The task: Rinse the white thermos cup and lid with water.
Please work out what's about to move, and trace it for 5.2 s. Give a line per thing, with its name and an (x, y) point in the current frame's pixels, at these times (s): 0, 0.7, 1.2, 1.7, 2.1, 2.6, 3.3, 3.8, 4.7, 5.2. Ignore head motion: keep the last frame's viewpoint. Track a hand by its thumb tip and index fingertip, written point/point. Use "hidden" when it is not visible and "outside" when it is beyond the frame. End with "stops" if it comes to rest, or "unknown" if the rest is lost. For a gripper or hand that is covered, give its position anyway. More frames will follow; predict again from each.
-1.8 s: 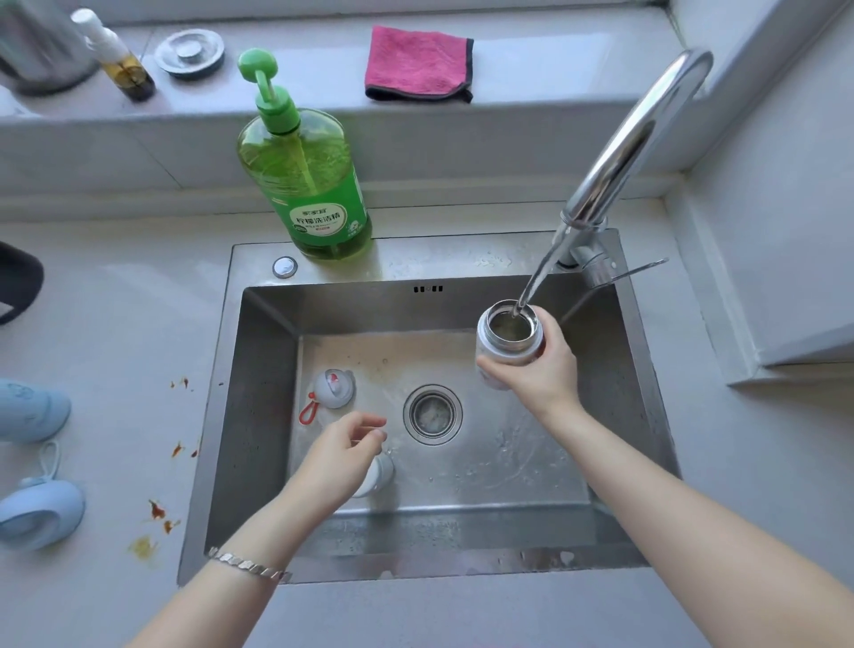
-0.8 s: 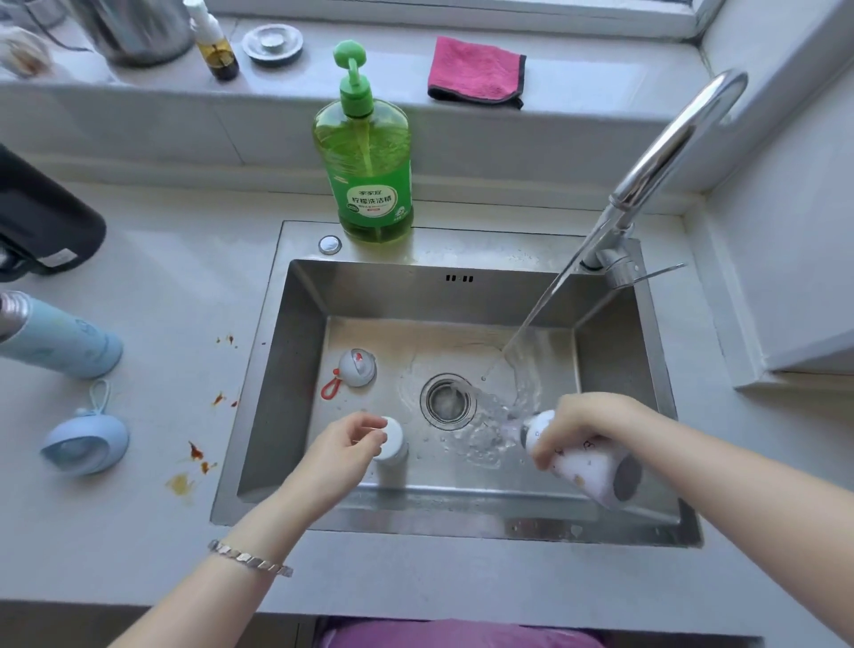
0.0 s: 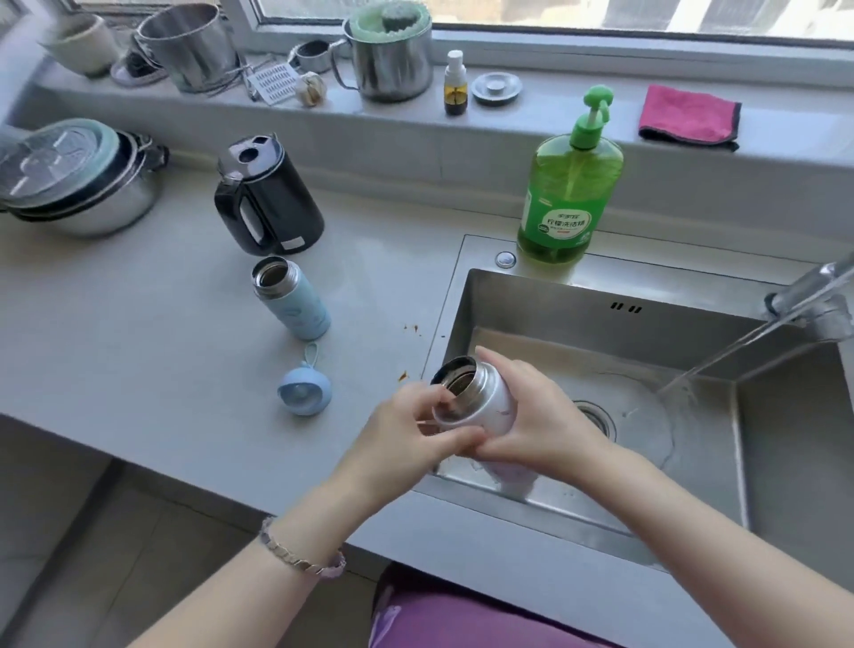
patterned pale thermos cup: (483, 408) (240, 357) (250, 362) stops
domed lid with red loop: (497, 378) (497, 378) (497, 378) (501, 375) (584, 364) (789, 336) (777, 333) (775, 341) (696, 307) (780, 319)
left hand: (485, 435)/(469, 425) (257, 365)/(241, 363) (442, 398)/(443, 387) (508, 380)/(505, 350) (604, 374)/(594, 345) (811, 335)/(813, 313) (795, 280)/(787, 323) (790, 297)/(794, 333) (699, 289)/(680, 292) (779, 277)/(787, 295)
right hand: (455, 446)/(469, 344) (488, 423)/(485, 407) (557, 437)/(554, 424) (623, 431)/(621, 423) (673, 431)/(667, 423) (779, 357)/(801, 305) (750, 346)/(781, 289) (779, 366)/(821, 313) (810, 281)/(809, 304) (778, 349)/(793, 300)

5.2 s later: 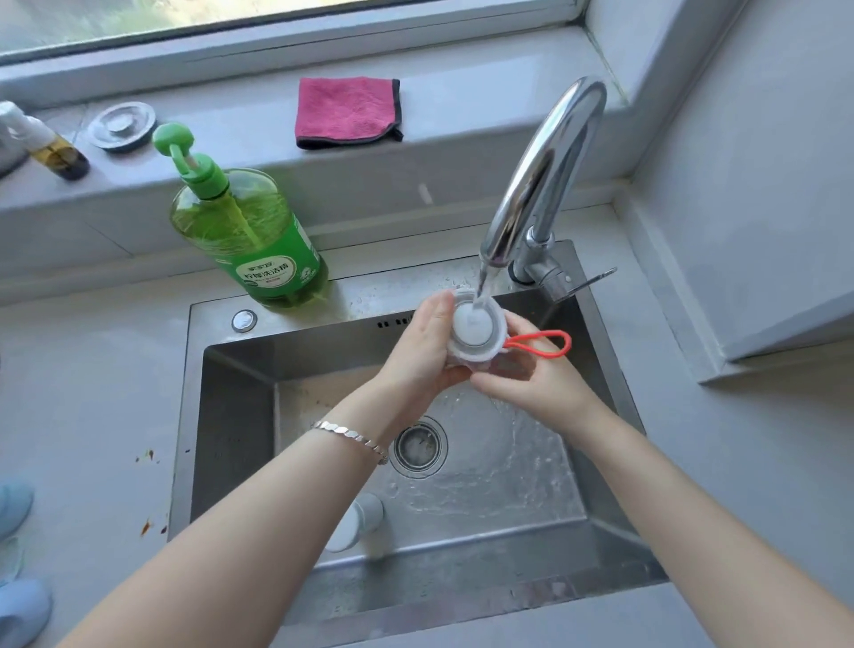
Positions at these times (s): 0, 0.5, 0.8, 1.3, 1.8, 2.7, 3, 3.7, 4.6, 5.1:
domed lid with red loop: (472, 329) (464, 346) (453, 343) (480, 321) (446, 352) outside outside outside hidden hidden
flat white thermos lid: (342, 528) (342, 528) (342, 528) (342, 528) (342, 528) (342, 528) (342, 528) (342, 528) (342, 522) (454, 358)
left hand: (447, 292)/(471, 300) (420, 321)/(454, 325) (426, 363)/(413, 321) (515, 328)/(472, 307) (466, 347)/(452, 321) outside outside outside (360, 534)/(351, 488) (481, 382)/(453, 320)
right hand: (463, 377)/(466, 314) (446, 357)/(451, 323) (467, 309)/(428, 351) (511, 305)/(471, 353) (534, 373)/(523, 381) (310, 503)/(304, 503) (243, 534)/(237, 535) (274, 527)/(266, 527) (501, 510)/(494, 509) (458, 357)/(445, 358)

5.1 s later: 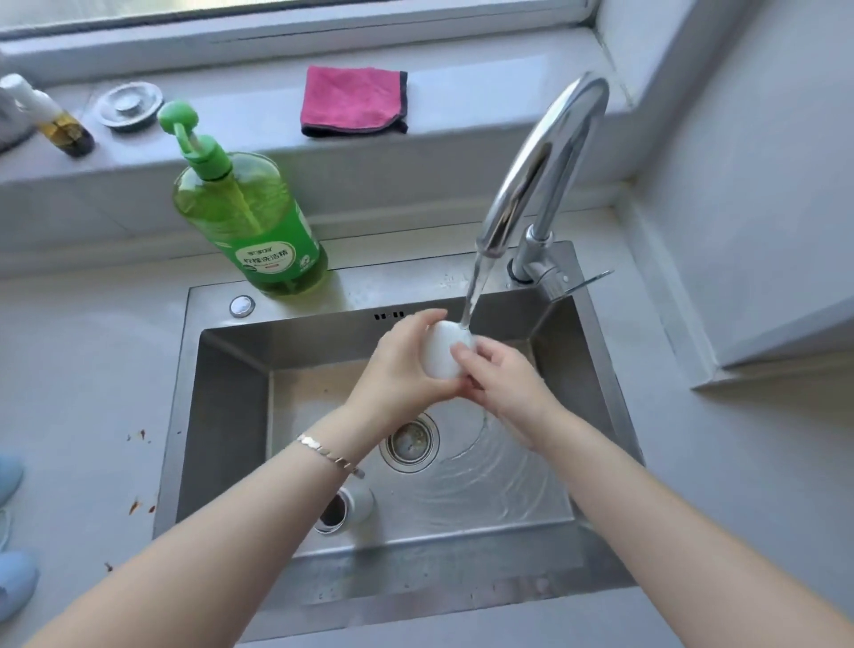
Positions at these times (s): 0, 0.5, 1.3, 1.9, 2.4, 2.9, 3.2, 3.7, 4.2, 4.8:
flat white thermos lid: (447, 350) (466, 345) (450, 333) (469, 327) (452, 337) (446, 321) (467, 335) (458, 425) outside outside
left hand: (473, 375)/(449, 312) (452, 308)/(459, 338) (476, 291)/(464, 312) (450, 317)/(474, 306) (393, 356)/(409, 343) (334, 411)/(353, 403) (333, 420)/(349, 412) (343, 476)/(344, 454) outside/(68, 612) outside
right hand: (451, 349)/(438, 349) (486, 316)/(459, 337) (460, 319)/(440, 313) (444, 358)/(471, 295) (430, 371)/(447, 315) (424, 344)/(437, 296) (443, 365)/(482, 303) (444, 443)/(461, 397) (159, 630)/(106, 562) (263, 555)/(245, 539)

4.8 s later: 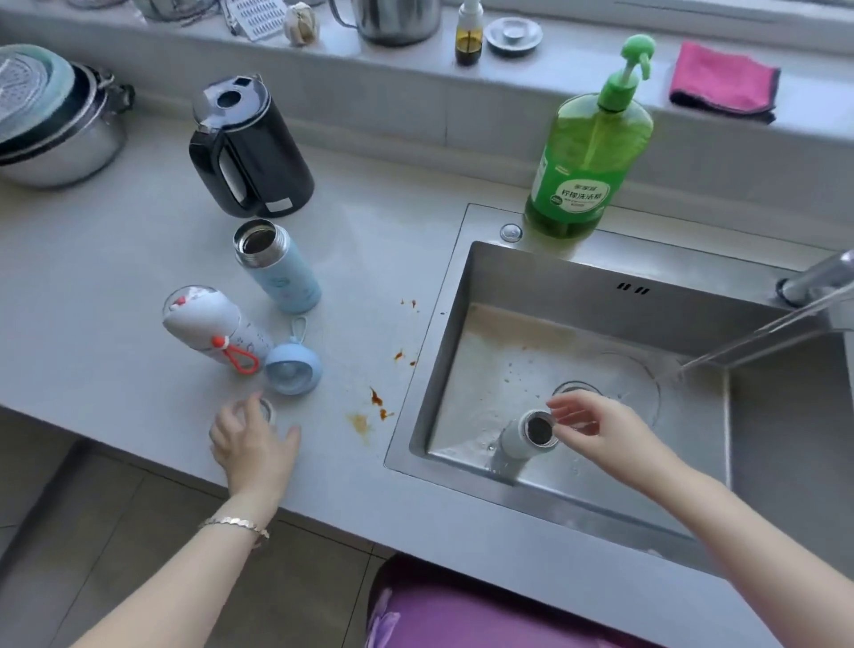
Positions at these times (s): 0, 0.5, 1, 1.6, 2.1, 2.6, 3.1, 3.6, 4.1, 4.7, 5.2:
plain white thermos cup: (527, 436) (529, 434) (676, 391) (786, 349) (790, 348) (665, 323) (680, 338) (798, 359) (718, 363) (737, 377) (740, 411)
left hand: (295, 434)/(261, 406) (557, 441)/(554, 410) (716, 372)/(708, 350) (790, 304)/(791, 278) (803, 273)/(764, 304) (622, 297)/(635, 321) (648, 297)/(659, 319) outside/(852, 291) (649, 353)/(658, 349) (626, 368)/(646, 365) (625, 375)/(646, 371)
right hand: (550, 428)/(542, 409) (693, 471)/(682, 455) (782, 406)/(768, 395) outside outside (817, 265)/(786, 277) (817, 301)/(799, 301) (807, 364)/(844, 312) (729, 371)/(759, 329) (742, 387)/(772, 345) (749, 432)/(766, 377)

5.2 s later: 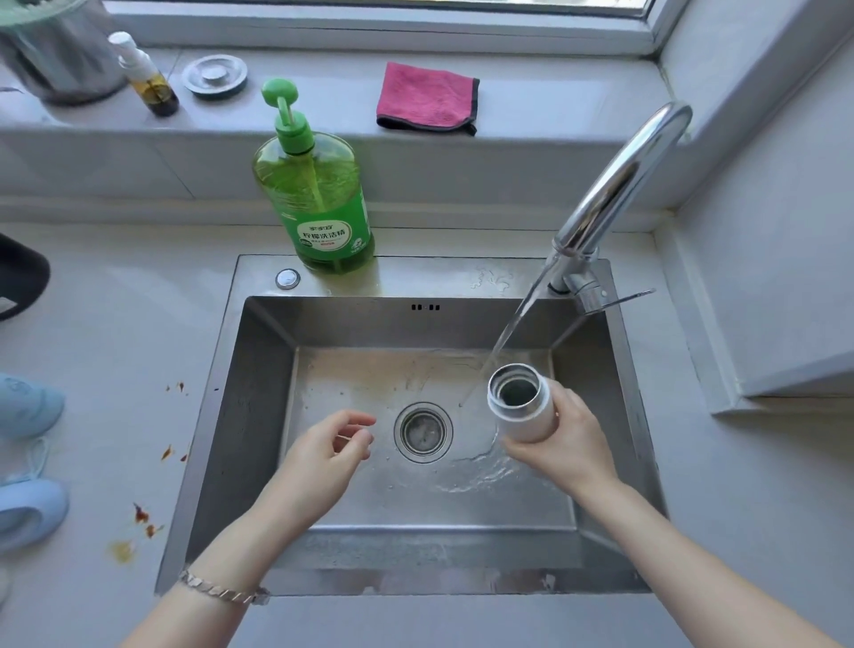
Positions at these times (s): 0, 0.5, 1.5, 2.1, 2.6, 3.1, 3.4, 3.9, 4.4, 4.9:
plain white thermos cup: (526, 412) (592, 438) (502, 358) (515, 352) (517, 359) (496, 389) (467, 403) (523, 414) (560, 396) (530, 389)
left hand: (365, 430)/(380, 423) (366, 457)/(381, 453) (424, 385)/(435, 381) (546, 365)/(527, 330) (533, 355)/(519, 301) (398, 360)/(420, 349) (371, 354)/(396, 346) (414, 392)/(432, 391) (384, 437)/(396, 429) (502, 417)/(480, 358)
right hand: (505, 447)/(515, 386) (570, 471)/(559, 418) (475, 374)/(507, 329) (484, 377)/(509, 325) (540, 360)/(507, 377) (549, 365)/(566, 336) (524, 398)/(544, 362) (552, 380)/(588, 344) (546, 398)/(559, 334) (592, 375)/(578, 376)

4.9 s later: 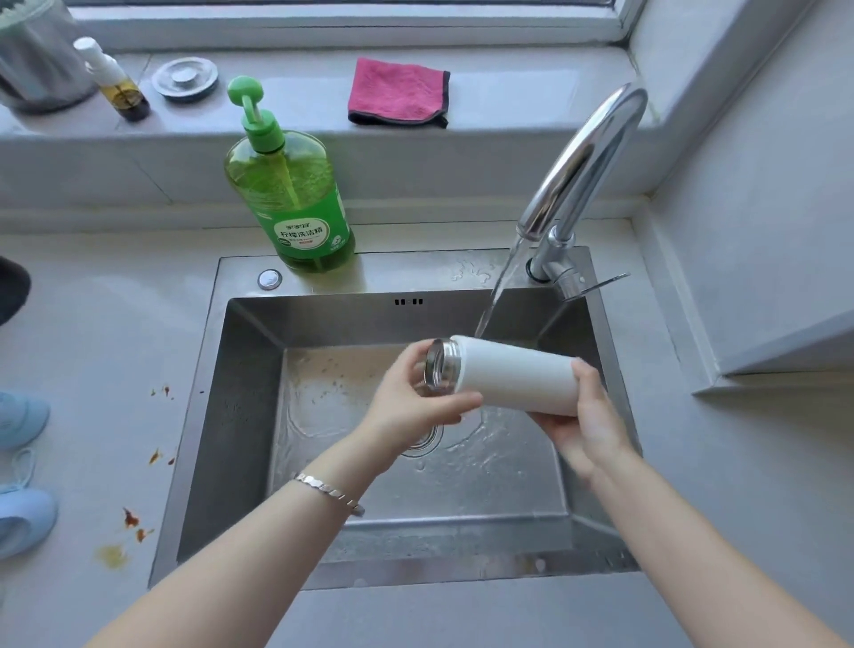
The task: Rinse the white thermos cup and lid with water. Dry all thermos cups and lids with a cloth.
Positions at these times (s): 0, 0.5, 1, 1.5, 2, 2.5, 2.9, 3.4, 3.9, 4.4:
plain white thermos cup: (507, 375) (487, 328) (471, 336) (470, 399) (508, 472) (474, 464) (436, 511) (312, 354) (288, 274) (247, 320)
pink cloth with dark edge: (399, 92) (399, 92) (399, 92) (399, 92) (399, 92) (399, 92) (399, 92) (399, 92) (399, 94) (386, 170)
left hand: (478, 403)/(455, 346) (511, 347)/(496, 304) (487, 362)/(478, 307) (487, 436)/(476, 361) (293, 509)/(299, 496) (216, 544)/(220, 538) (229, 516)/(229, 510) (253, 303)/(269, 334) (238, 249)/(259, 277) (191, 309)/(214, 327)
right hand: (568, 359)/(555, 361) (525, 378)/(528, 354) (589, 283)/(614, 261) (442, 453)/(460, 361) (491, 502)/(482, 436) (462, 496)/(448, 447) (419, 551)/(421, 485) (274, 404)/(266, 313) (363, 126)/(380, 106) (391, 167)/(383, 167)

